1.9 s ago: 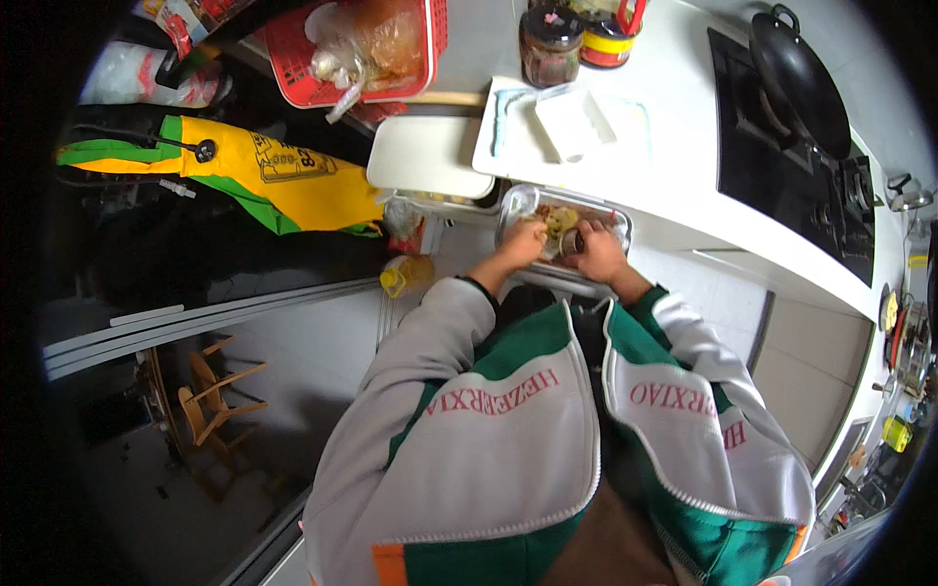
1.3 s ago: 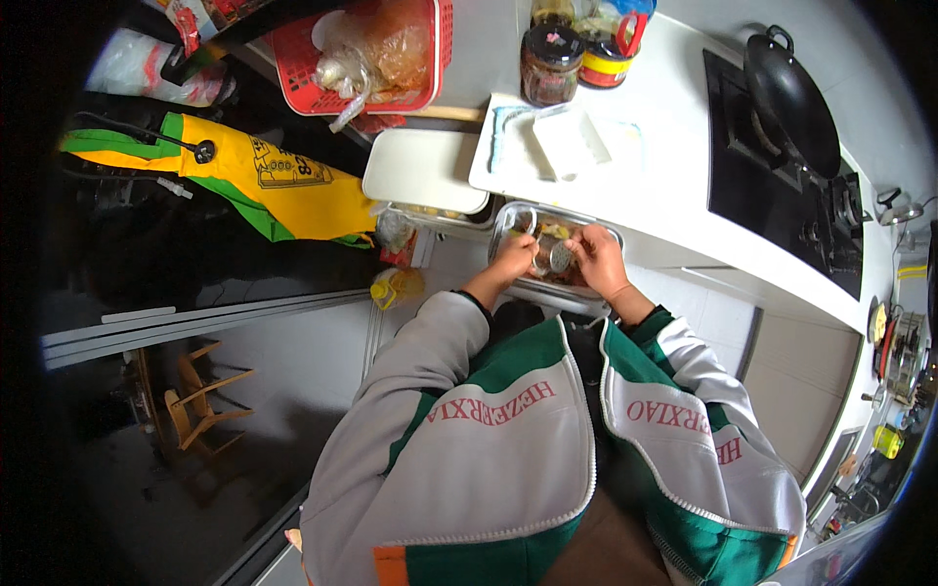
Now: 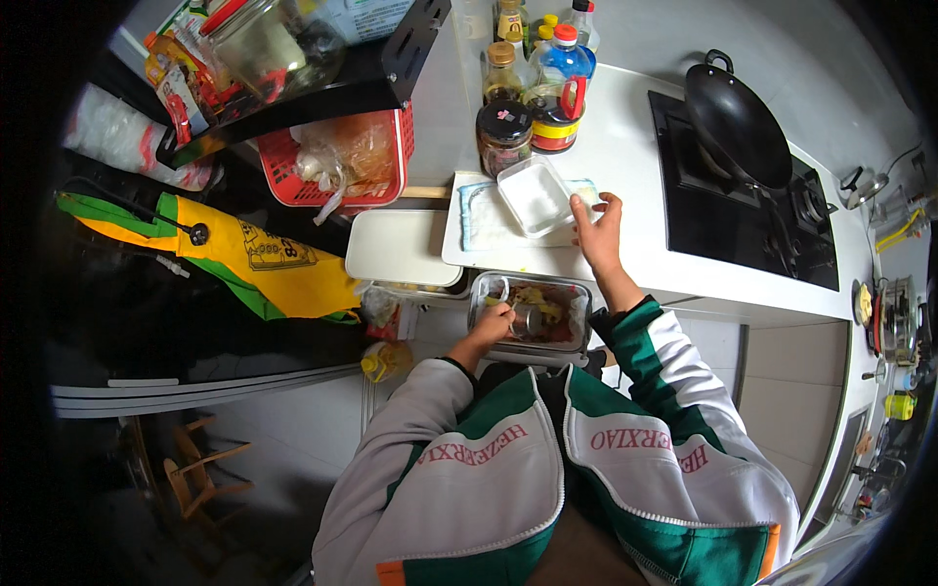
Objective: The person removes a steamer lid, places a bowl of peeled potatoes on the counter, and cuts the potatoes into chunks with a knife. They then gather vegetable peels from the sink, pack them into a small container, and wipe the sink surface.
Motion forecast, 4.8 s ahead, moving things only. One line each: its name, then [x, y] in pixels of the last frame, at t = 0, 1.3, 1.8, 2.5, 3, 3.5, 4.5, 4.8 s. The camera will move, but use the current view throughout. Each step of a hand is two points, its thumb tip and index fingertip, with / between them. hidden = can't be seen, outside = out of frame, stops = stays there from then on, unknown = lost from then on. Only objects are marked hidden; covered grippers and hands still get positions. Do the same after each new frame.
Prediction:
small white plastic container: [536, 198] [639, 177] stops
white cloth with blue edges: [525, 220] [496, 229] [520, 237] [493, 232] [579, 231] [522, 216] stops
right hand: [569, 203]/[594, 198] [530, 270]/[517, 255] [555, 281]/[541, 265] [528, 277]/[515, 263] [621, 273]/[611, 262] [558, 296]/[542, 282] [534, 330]/[533, 300] [530, 331]/[532, 299]

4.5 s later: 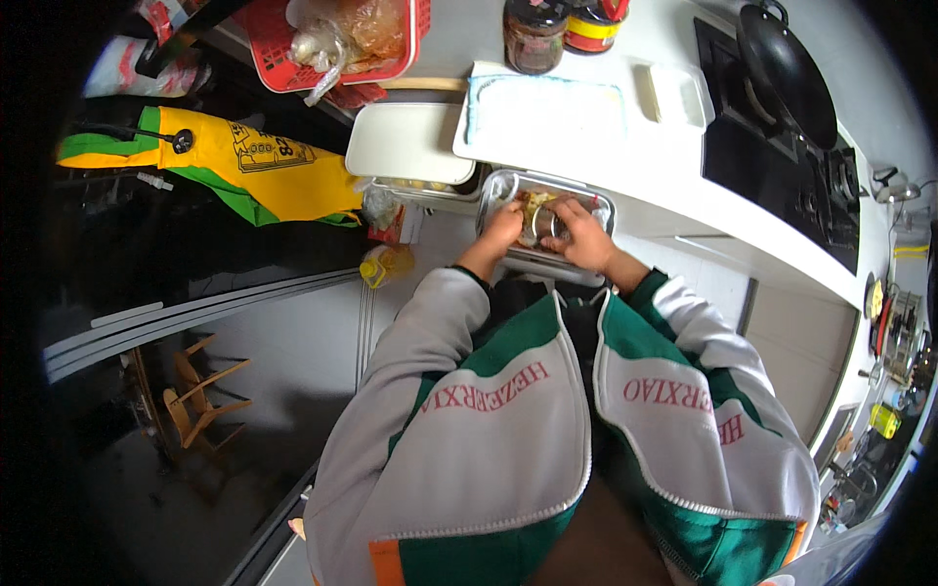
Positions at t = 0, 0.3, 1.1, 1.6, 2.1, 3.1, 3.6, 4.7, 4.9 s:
metal sink strainer cup: [545, 224] [541, 223] [557, 218] [553, 214] [565, 214] [563, 217] [555, 210] stops
left hand: [519, 213]/[526, 210] [522, 206]/[525, 219] [535, 226]/[535, 216] [530, 219]/[529, 204] [533, 207]/[537, 213] [540, 196]/[554, 207] [537, 194]/[547, 197] [538, 200]/[548, 198] [533, 202]/[543, 199]
right hand: [548, 239]/[550, 206] [543, 240]/[548, 205] [552, 237]/[564, 200] [550, 233]/[561, 197] [577, 195]/[562, 198] [580, 186]/[567, 190] [575, 212]/[581, 202] [548, 241]/[552, 215] [550, 247]/[547, 222]

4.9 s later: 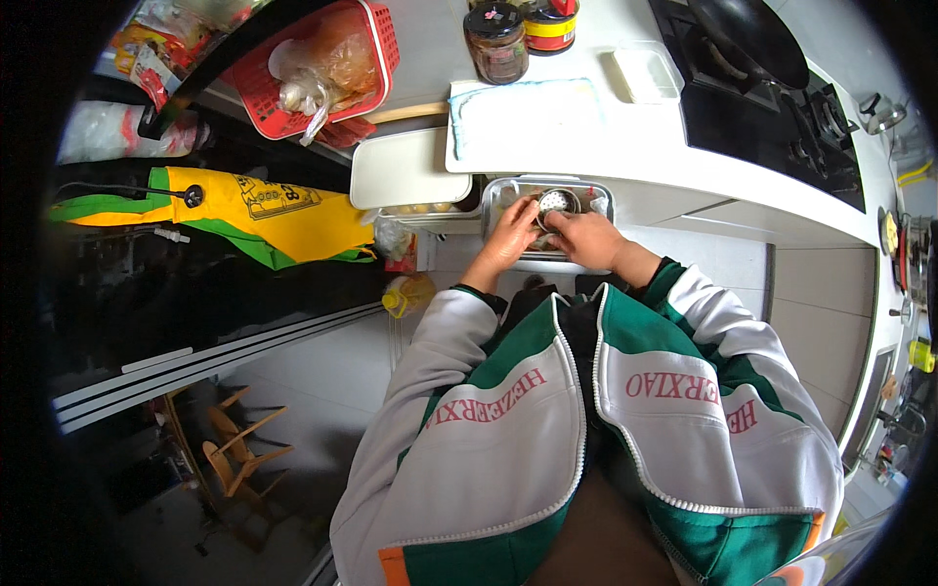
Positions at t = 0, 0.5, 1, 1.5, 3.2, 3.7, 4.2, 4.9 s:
metal sink strainer cup: [555, 208] [555, 208] [554, 201] [556, 198] [544, 193] [547, 197] [544, 196] [542, 187]
left hand: [532, 204]/[541, 200] [529, 206]/[538, 198] [529, 199]/[534, 184] [529, 197]/[531, 182] [517, 191]/[526, 186] [517, 193]/[529, 189] [513, 197]/[525, 191] [526, 195]/[524, 182]
right hand: [555, 244]/[548, 220] [562, 239]/[551, 215] [569, 234]/[556, 213] [570, 234]/[557, 217] [565, 227]/[559, 219] [563, 206]/[565, 194] [571, 235]/[541, 213] [571, 228]/[549, 206]

